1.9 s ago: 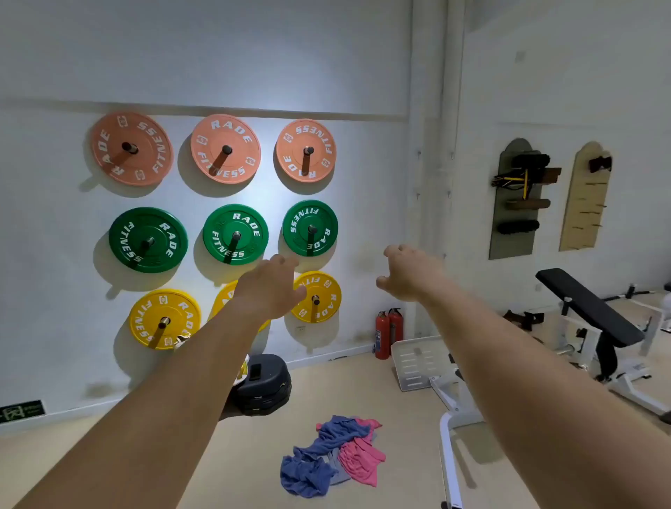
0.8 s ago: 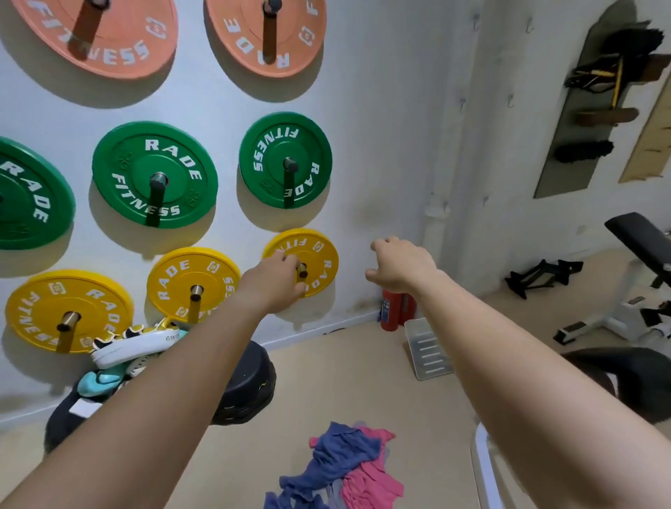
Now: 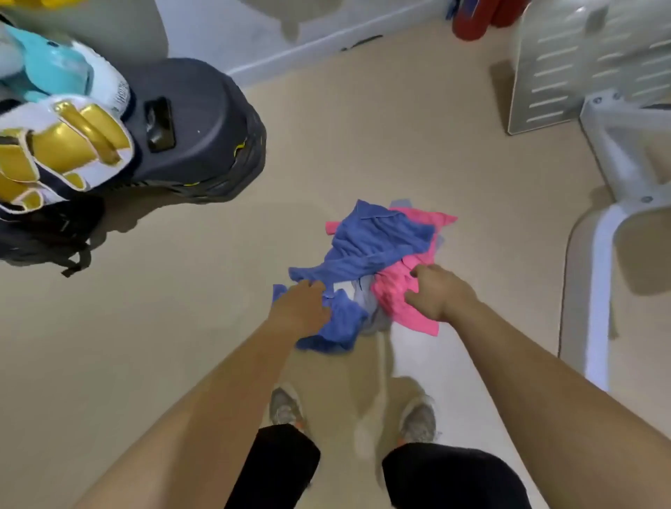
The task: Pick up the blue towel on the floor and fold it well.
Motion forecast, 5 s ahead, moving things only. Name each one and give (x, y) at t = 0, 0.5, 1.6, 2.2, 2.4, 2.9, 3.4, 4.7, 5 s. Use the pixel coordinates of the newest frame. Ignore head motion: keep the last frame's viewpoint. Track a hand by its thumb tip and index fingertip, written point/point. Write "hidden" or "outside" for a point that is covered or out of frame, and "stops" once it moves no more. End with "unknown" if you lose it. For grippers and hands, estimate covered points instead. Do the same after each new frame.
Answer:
blue towel: (371, 241) (374, 240) (347, 348) hidden hidden hidden hidden hidden hidden
left hand: (322, 304)/(318, 294) (343, 275)/(340, 262) (203, 340)/(169, 350) unknown
right hand: (404, 292)/(414, 277) (381, 272)/(383, 255) (421, 330)/(439, 348) unknown

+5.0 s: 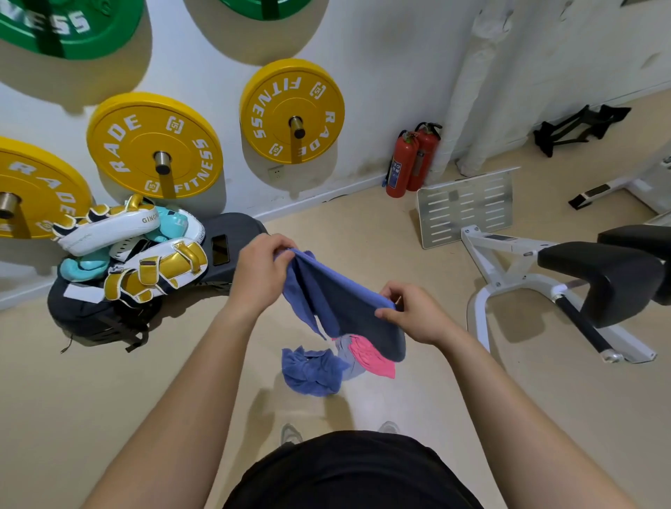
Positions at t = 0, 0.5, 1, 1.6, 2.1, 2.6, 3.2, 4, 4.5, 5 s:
blue towel: (341, 304) (325, 295) (384, 334) (336, 312) (358, 328) (338, 330) (334, 316) (316, 290) stops
left hand: (286, 252)/(295, 251) (272, 251)/(274, 245) (340, 291)/(351, 274) (342, 281)/(337, 273) (344, 296)/(349, 277) (343, 299)/(347, 283) (314, 284)/(319, 270) (266, 244)/(269, 231) (253, 239)/(254, 229) (243, 238)/(246, 229)
right hand: (379, 313)/(384, 310) (402, 303)/(405, 307) (375, 295)/(358, 286) (353, 283)/(349, 283) (347, 286)/(359, 277) (344, 294)/(347, 294) (359, 310)/(356, 307) (387, 311)/(381, 303) (404, 294)/(386, 298) (386, 295)/(396, 299)

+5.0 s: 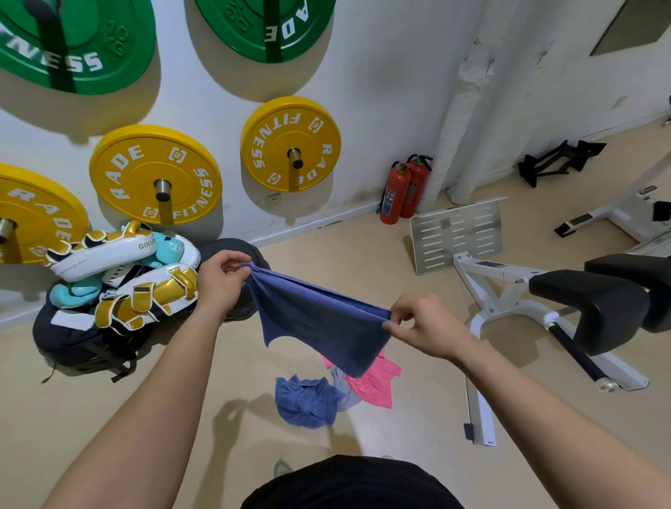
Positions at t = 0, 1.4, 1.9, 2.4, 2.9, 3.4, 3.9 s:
blue towel: (320, 318) (358, 300) (337, 301) (354, 358) (344, 337) (343, 347) (321, 325)
left hand: (245, 269)/(249, 260) (277, 302)/(280, 309) (266, 275)/(270, 286) (347, 326)/(346, 324) (329, 341)/(341, 321) (303, 340)/(311, 325) (300, 317)/(288, 313)
right hand: (387, 326)/(396, 330) (415, 229)/(415, 232) (407, 271)/(405, 283) (358, 328)/(354, 326) (339, 338)/(345, 323) (359, 320)/(349, 318) (366, 304)/(363, 307)

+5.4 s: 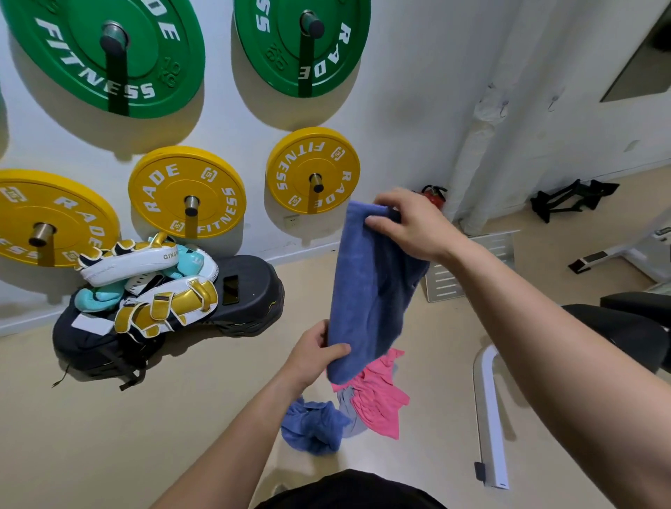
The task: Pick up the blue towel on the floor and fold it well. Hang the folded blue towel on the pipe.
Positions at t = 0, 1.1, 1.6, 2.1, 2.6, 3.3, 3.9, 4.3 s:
blue towel: (372, 285) (358, 345) (360, 340) (376, 332) (420, 350) (444, 315) (490, 230) (544, 160)
left hand: (350, 351)/(347, 335) (336, 311)/(331, 320) (353, 312)/(360, 322) (365, 318)/(374, 318) (403, 321)/(410, 328) (417, 280)/(412, 286) (480, 204)/(465, 207) (534, 140)/(522, 144)
right hand: (368, 216)/(376, 224) (381, 319)/(384, 325) (362, 331)/(365, 326) (396, 348)/(381, 325) (446, 378)/(453, 368) (470, 289)/(468, 292) (509, 202)/(515, 210) (558, 149)/(565, 143)

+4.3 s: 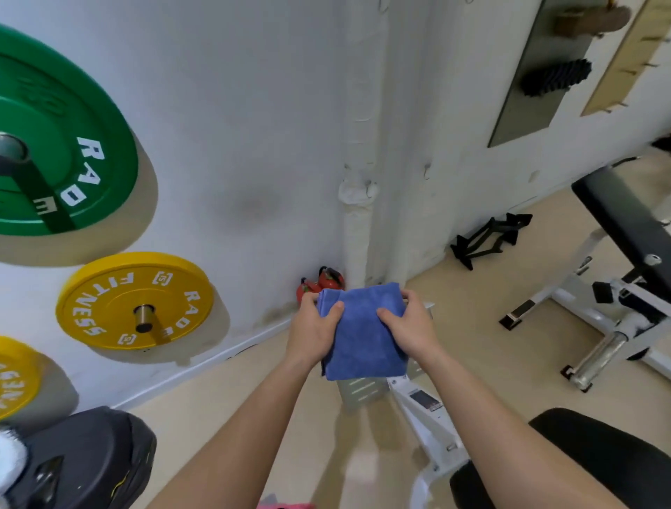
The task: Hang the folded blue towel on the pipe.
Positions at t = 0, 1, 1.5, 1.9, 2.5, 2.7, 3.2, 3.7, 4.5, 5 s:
blue towel: (363, 331) (376, 203) (369, 194) (372, 209) (373, 206) (375, 205) (370, 210) (371, 210) (370, 197) (368, 202)
left hand: (340, 301)/(329, 305) (363, 183)/(356, 181) (352, 176)/(351, 178) (355, 192)/(351, 197) (361, 188)/(362, 186) (370, 195)/(362, 191) (370, 206)/(361, 196) (365, 204)/(360, 200) (363, 193)/(357, 190) (319, 233)/(313, 229)
right hand: (379, 309)/(391, 294) (385, 182)/(390, 183) (378, 176)/(381, 175) (379, 191)/(385, 188) (375, 184)/(379, 192) (377, 185)/(380, 184) (374, 205)/(375, 194) (375, 204)/(376, 194) (378, 197)/(380, 193) (341, 230)/(345, 228)

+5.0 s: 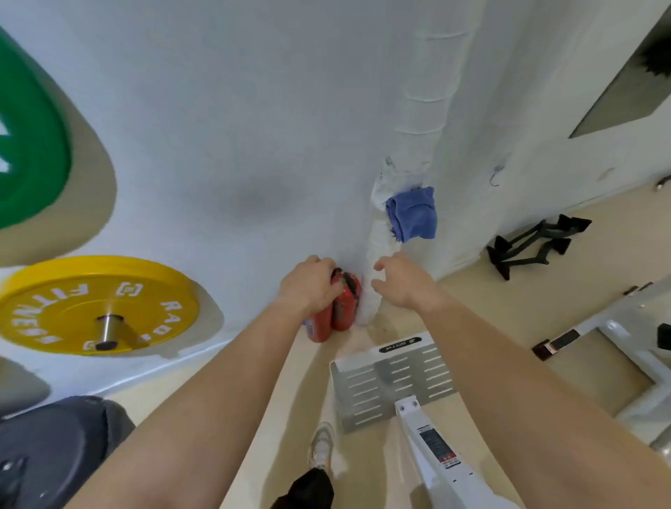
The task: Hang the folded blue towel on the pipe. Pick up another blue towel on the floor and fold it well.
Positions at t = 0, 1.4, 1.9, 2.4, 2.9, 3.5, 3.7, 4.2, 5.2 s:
left hand: (340, 282)/(332, 267) outside outside outside outside unknown
right hand: (373, 280)/(378, 271) outside outside outside outside unknown

